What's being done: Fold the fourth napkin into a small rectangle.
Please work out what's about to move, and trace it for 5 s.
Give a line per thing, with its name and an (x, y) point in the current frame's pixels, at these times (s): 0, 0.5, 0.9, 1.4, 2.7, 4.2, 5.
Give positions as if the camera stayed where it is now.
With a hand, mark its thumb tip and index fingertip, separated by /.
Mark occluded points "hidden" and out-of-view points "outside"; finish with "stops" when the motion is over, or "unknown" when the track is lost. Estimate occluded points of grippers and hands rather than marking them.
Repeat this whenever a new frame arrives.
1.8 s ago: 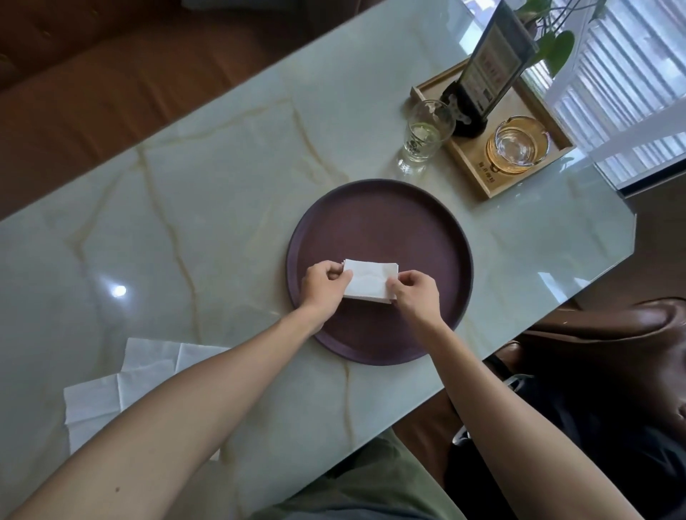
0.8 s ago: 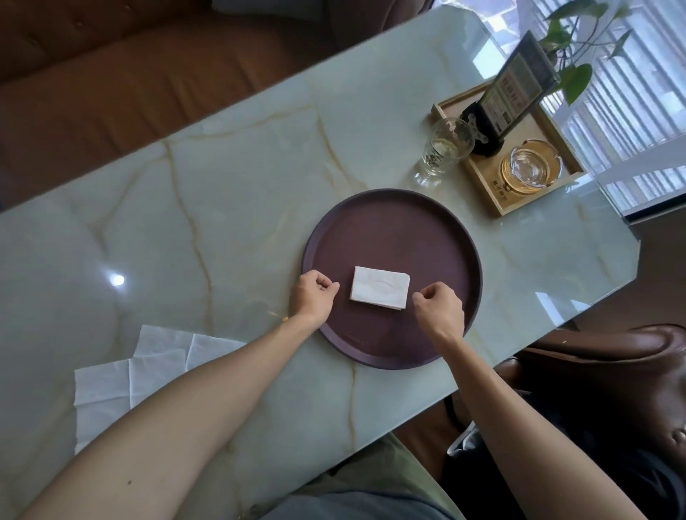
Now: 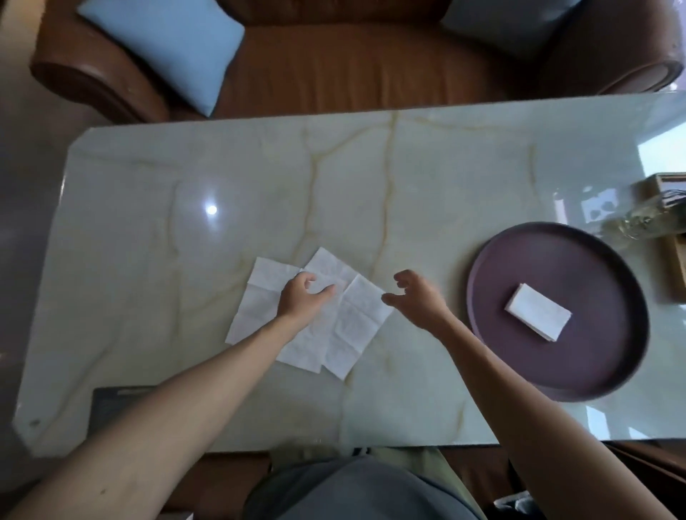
white paper napkin: (277, 311) (277, 311) (283, 314) (287, 315) (345, 292) (373, 287) (357, 277)
left hand: (334, 286)/(315, 278) (273, 302)/(248, 280) (257, 296)/(237, 290) (261, 293)/(255, 292) (330, 279)/(328, 288) (356, 277)/(351, 282) (337, 262)/(339, 273)
right hand: (383, 296)/(395, 278) (320, 302)/(334, 288) (305, 305)/(322, 297) (303, 304)/(304, 306) (363, 272)/(364, 274) (389, 257)/(395, 265) (369, 267)/(364, 268)

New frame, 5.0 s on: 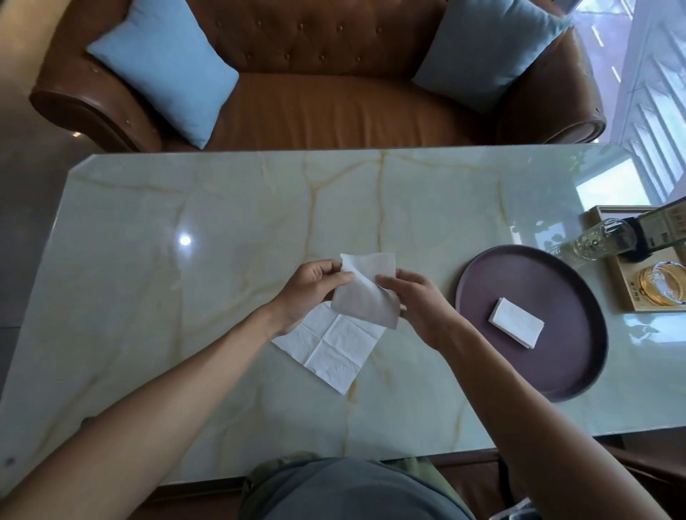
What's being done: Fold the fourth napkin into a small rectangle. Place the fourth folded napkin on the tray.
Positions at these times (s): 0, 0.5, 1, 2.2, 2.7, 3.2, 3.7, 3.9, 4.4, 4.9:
white paper napkin: (367, 289) (369, 293) (373, 287) (363, 279) (369, 284) (383, 293) (452, 305) (495, 314) (522, 318) (522, 321)
left hand: (352, 274)/(352, 285) (350, 274)/(361, 273) (341, 264)/(368, 270) (350, 267)/(347, 260) (355, 302)/(359, 277) (372, 293)/(371, 301) (441, 280)/(440, 289) (487, 288)/(487, 298) (499, 305)/(498, 304) (501, 307)/(499, 306)
right hand: (378, 279)/(372, 281) (399, 279)/(393, 274) (380, 271)/(377, 267) (386, 272)/(380, 265) (378, 302)/(376, 278) (394, 297)/(391, 300) (496, 303)/(487, 307) (510, 317)/(496, 315) (536, 327)/(529, 334) (537, 331)/(534, 336)

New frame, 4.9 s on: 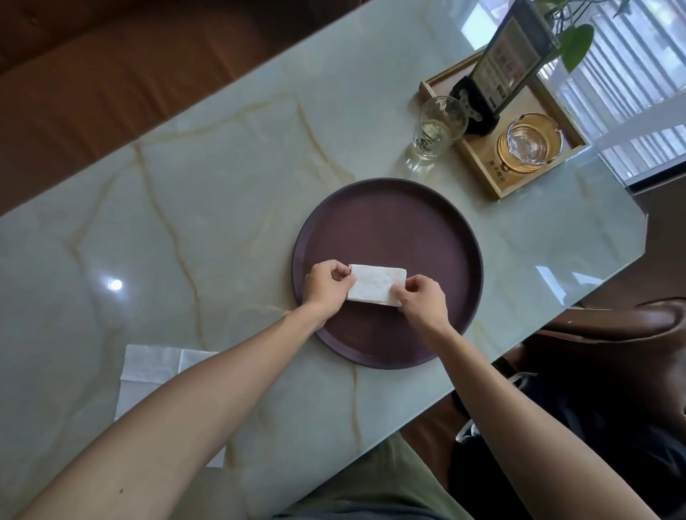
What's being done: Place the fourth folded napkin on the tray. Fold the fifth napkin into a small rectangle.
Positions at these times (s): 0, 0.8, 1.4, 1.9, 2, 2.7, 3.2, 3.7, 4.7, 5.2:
white paper napkin: (376, 284) (363, 293) stops
white paper napkin: (166, 375) (166, 375) (166, 375) (168, 395) (165, 397) (173, 375) (146, 418) (80, 437) (20, 457) (27, 457)
left hand: (352, 276)/(350, 276) (280, 297)/(273, 295) (138, 406)/(116, 398) (156, 436)/(145, 417) (145, 431)/(146, 420) (179, 433)/(156, 419) (98, 443)/(116, 435) outside/(14, 471) outside outside
right hand: (397, 286)/(397, 292) (367, 279)/(368, 280) (216, 397)/(238, 375) (183, 427)/(186, 428) (185, 425)/(183, 430) (197, 424)/(181, 417) (136, 416)/(127, 393) (27, 445)/(53, 431) (97, 421)/(69, 365) outside/(16, 436)

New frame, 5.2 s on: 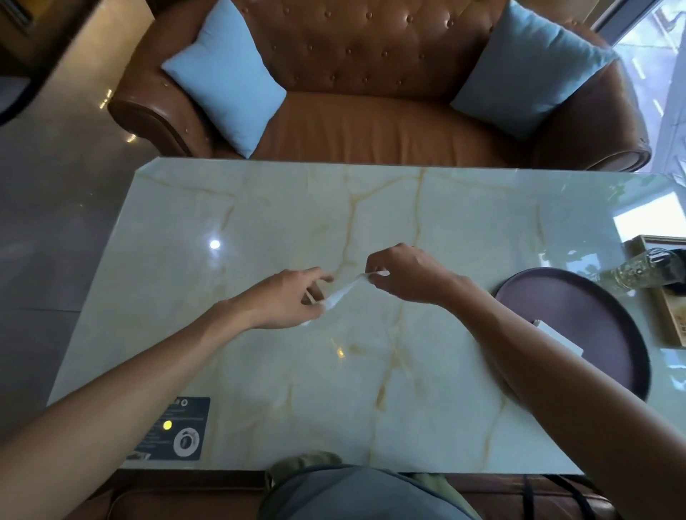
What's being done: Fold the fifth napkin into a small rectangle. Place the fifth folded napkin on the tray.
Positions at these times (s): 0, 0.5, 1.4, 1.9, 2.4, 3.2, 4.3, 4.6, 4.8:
white paper napkin: (343, 292) (382, 278) (384, 290) (379, 286) (383, 291) (419, 294) (517, 336) (556, 344) (560, 347)
left hand: (325, 304)/(332, 285) (379, 280)/(390, 289) (371, 261)/(371, 280) (362, 246)/(360, 265) (373, 280)/(362, 250) (402, 299)/(406, 292) (513, 312)/(514, 322) (555, 325)/(549, 324) (541, 332)/(540, 325)
right hand: (372, 271)/(370, 273) (391, 275)/(388, 267) (394, 268)/(401, 279) (406, 264)/(405, 274) (403, 286)/(404, 275) (434, 309)/(431, 292) (574, 334)/(558, 335) (571, 351)/(561, 346) (575, 353)/(566, 351)

